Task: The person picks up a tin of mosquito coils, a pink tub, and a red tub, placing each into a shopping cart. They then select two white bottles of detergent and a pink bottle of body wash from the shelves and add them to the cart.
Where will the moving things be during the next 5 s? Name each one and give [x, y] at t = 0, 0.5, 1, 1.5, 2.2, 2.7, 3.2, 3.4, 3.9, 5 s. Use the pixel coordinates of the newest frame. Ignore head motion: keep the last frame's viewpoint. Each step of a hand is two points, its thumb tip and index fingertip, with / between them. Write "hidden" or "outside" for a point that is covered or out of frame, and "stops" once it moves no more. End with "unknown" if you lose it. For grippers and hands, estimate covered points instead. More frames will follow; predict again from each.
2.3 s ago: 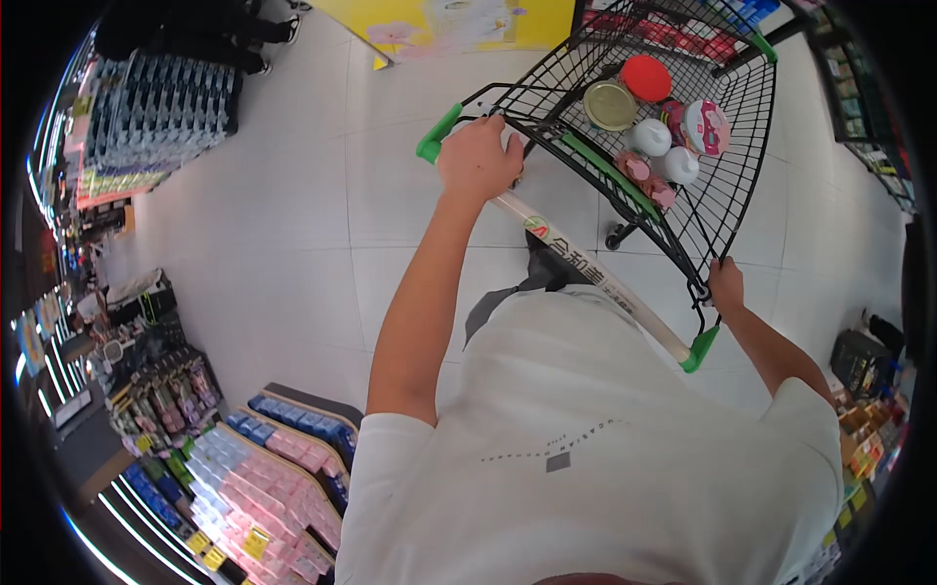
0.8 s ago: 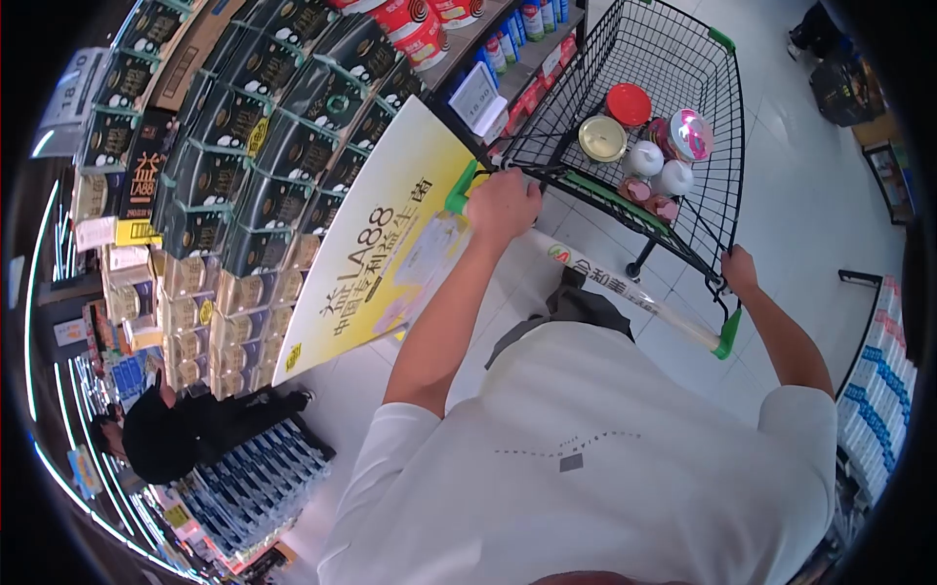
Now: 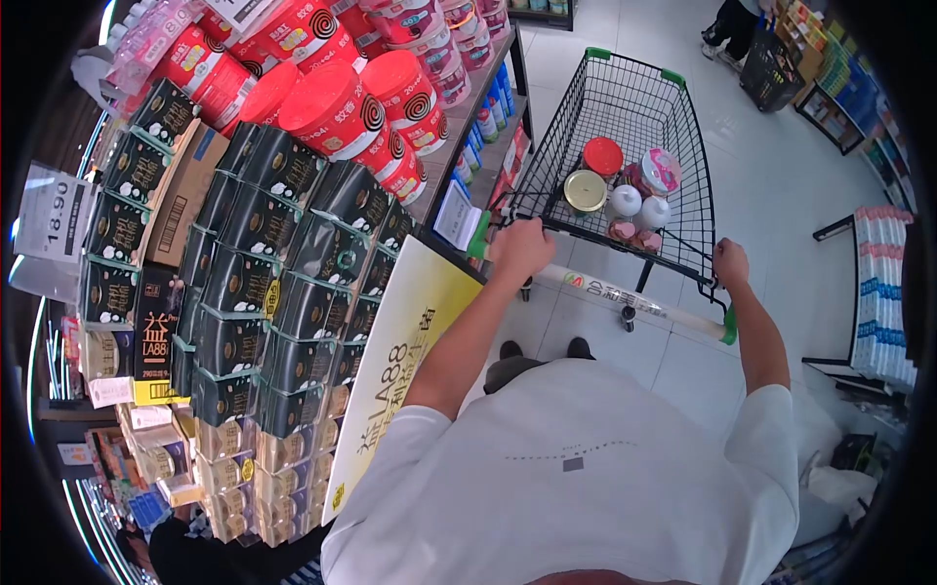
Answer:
black wire shopping cart with green corners: [621, 183] [617, 181] [639, 172] [662, 177] [679, 166] [649, 128] [653, 106] [668, 104] [696, 111] [669, 104]
left hand: [546, 238]/[535, 237] [553, 232]/[542, 229] [569, 216]/[559, 218] [601, 232]/[588, 232] [595, 211]/[590, 204] [579, 179]/[572, 168] [601, 154]/[596, 151] [612, 151]/[607, 148] [645, 149]/[632, 156] [625, 149]/[610, 158]
right hand: [714, 247]/[720, 249] [616, 258]/[622, 242] [639, 238]/[650, 233] [667, 247]/[677, 252] [680, 235]/[687, 245] [674, 201]/[679, 214] [696, 178]/[699, 188] [705, 174]/[708, 182] [729, 171]/[731, 178] [717, 168]/[720, 177]

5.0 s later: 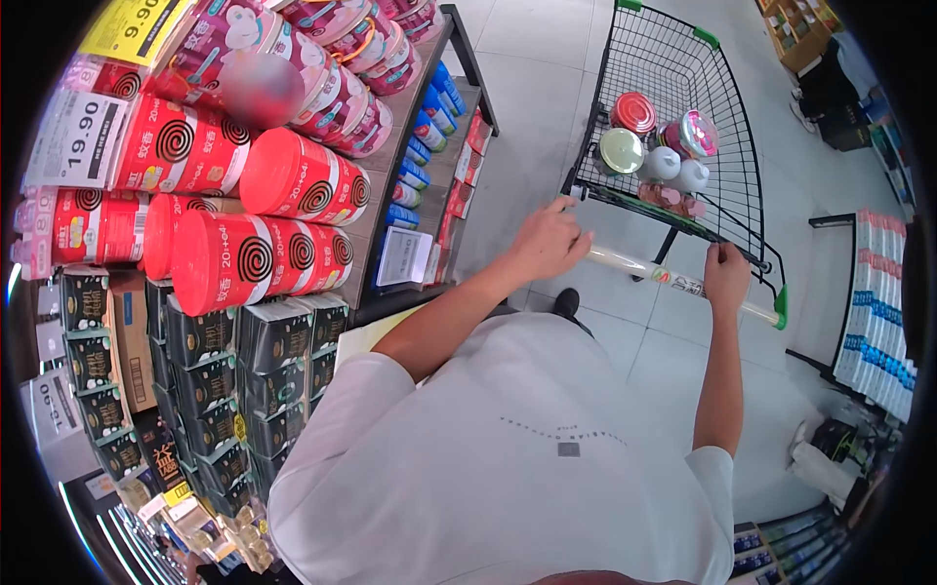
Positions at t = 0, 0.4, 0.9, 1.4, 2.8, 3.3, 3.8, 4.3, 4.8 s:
black wire shopping cart with green corners: [666, 154] [631, 153] [608, 140] [595, 136] [597, 144] stops
left hand: [588, 238]/[567, 245] [544, 252]/[526, 261] [531, 236]/[518, 202] [507, 239]/[507, 218] [496, 222]/[494, 203] stops
right hand: [716, 245]/[718, 254] [682, 253]/[684, 260] [719, 251]/[730, 248] [702, 238]/[711, 241] [717, 233]/[723, 234] stops

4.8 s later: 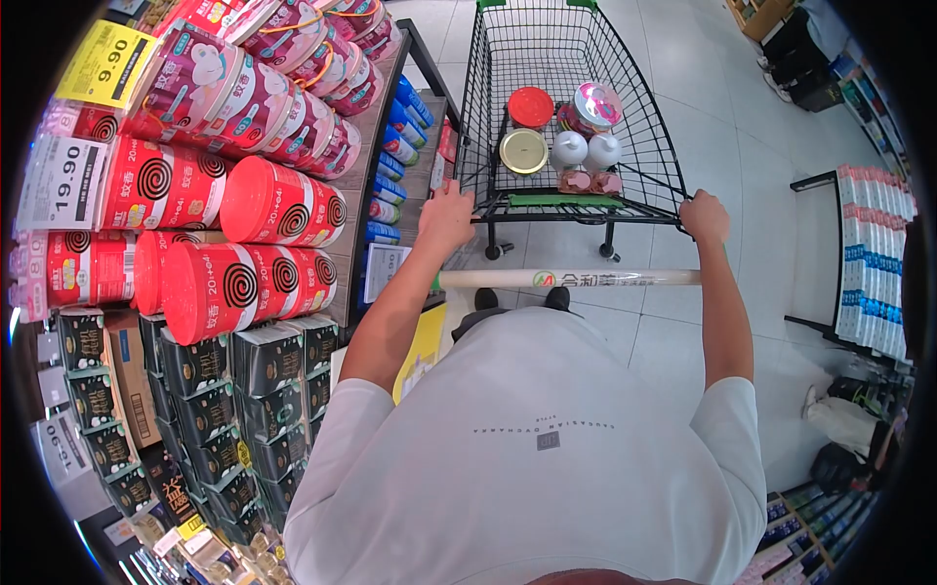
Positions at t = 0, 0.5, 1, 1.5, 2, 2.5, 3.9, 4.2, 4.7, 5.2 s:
black wire shopping cart with green corners: [559, 133] [559, 133] [561, 134] [561, 133] [563, 132] [564, 135] [588, 148] [597, 152] [617, 144] [639, 126]
left hand: [468, 224]/[464, 201] [469, 225]/[464, 203] [465, 224]/[465, 201] [468, 225]/[464, 202] [465, 225]/[465, 200] [465, 224]/[465, 200] [445, 284]/[442, 288] [434, 299]/[431, 302] [434, 289]/[430, 291] [454, 247]/[449, 249]
right hand: [692, 205]/[699, 204] [692, 204]/[699, 204] [693, 205]/[699, 204] [692, 205]/[699, 204] [691, 203]/[699, 204] [691, 203]/[699, 204] [524, 204]/[546, 196] [564, 209]/[576, 207] [606, 219]/[616, 219] [640, 212]/[646, 210]

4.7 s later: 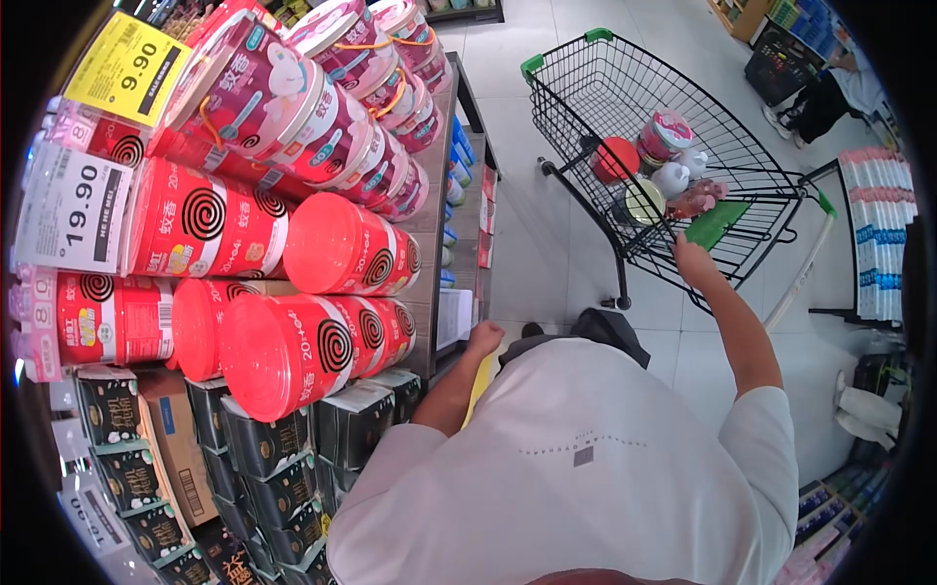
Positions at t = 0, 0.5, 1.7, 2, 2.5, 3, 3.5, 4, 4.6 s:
black wire shopping cart with green corners: [671, 173] [686, 150] [666, 102] [659, 89] [667, 92] stops
red mosquito coil tub: [613, 161] [613, 161] [613, 161] [613, 161] [613, 161] [629, 97] [626, 29] outside outside
left hand: [503, 330]/[497, 332] [525, 286]/[518, 289] [507, 190]/[503, 197] [502, 163]/[499, 170] [501, 142]/[496, 150] [505, 128]/[498, 136] [519, 108]/[513, 114] outside outside
right hand: [673, 246]/[681, 245] [698, 236]/[703, 233] [622, 110]/[629, 108] [620, 104]/[631, 106] [634, 102]/[646, 103] [636, 125]/[619, 93] [642, 47]/[635, 61] outside outside

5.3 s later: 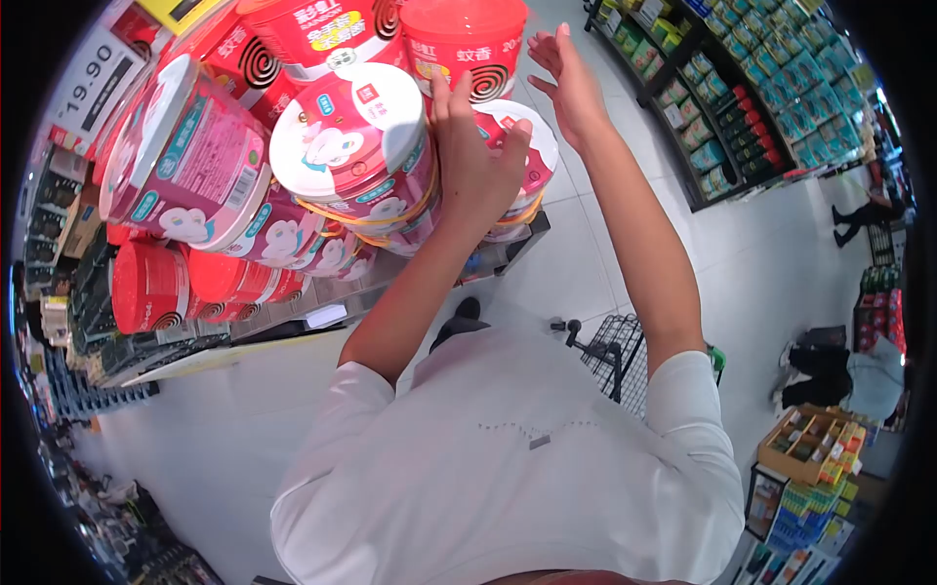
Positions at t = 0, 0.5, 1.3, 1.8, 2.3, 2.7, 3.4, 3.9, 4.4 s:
red mosquito coil tub: [464, 44] [507, 51] [507, 51] [507, 51] [507, 51] [507, 51] hidden hidden hidden
pink mosquito coil tub with yellow handle: [628, 440] [628, 440] [637, 442] [629, 439] [659, 405] [629, 349] [533, 165] [496, 122] [497, 125]
left hand: [528, 131]/[468, 81] [551, 310]/[549, 300] [503, 302]/[494, 295] [471, 331]/[461, 325] [548, 314]/[543, 308] [627, 287]/[643, 309] [485, 220]/[523, 224] [492, 189]/[507, 218] [543, 319]/[538, 306]
right hand: [561, 32]/[535, 41] [639, 380]/[634, 381] [645, 438]/[654, 459] [642, 428]/[658, 456] [678, 422]/[689, 413] [652, 398]/[684, 333] [621, 220]/[615, 134] [573, 137]/[558, 104] [631, 307]/[631, 301]

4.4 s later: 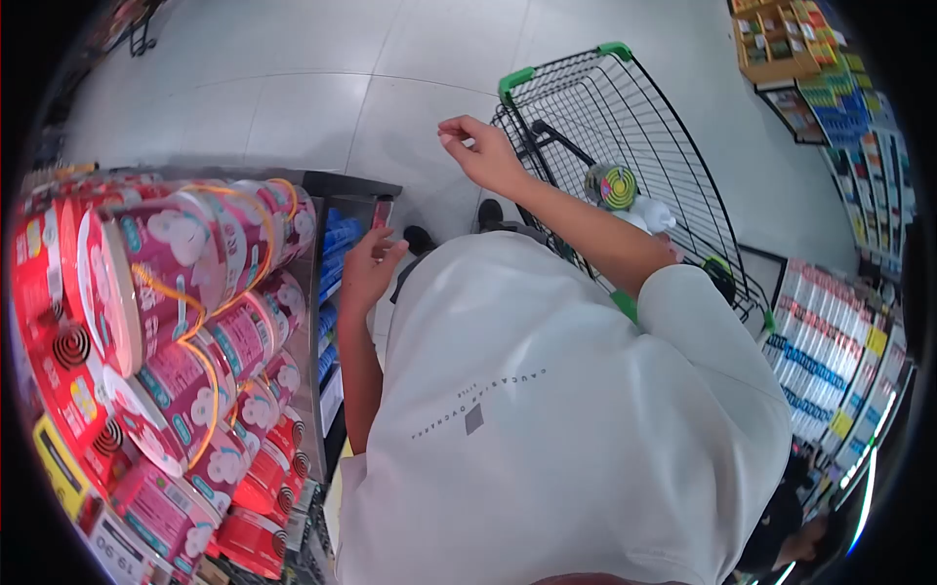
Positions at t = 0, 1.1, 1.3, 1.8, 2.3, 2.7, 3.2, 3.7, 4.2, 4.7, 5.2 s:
black wire shopping cart with green corners: [622, 183] [622, 183] [622, 183] [544, 172] [579, 160] [580, 162] [684, 187] [741, 221] [789, 231] hidden hidden
left hand: [402, 242]/[392, 235] [391, 257]/[385, 262] [390, 279]/[386, 285] [383, 288]/[381, 296] [377, 277]/[373, 283] [384, 281]/[380, 288] [395, 275]/[390, 278] [399, 237]/[395, 240] [405, 233]/[399, 236] [632, 234]/[630, 205] [631, 208]/[619, 183]
right hand: [446, 138]/[444, 130] [556, 169]/[553, 168] [535, 173]/[538, 174] [551, 152]/[546, 147] [561, 122]/[572, 110] [587, 155]/[595, 147] [606, 166]/[620, 150] [613, 290]/[627, 269] [615, 257]/[626, 234] [643, 197]/[648, 183] [741, 251]/[730, 261]

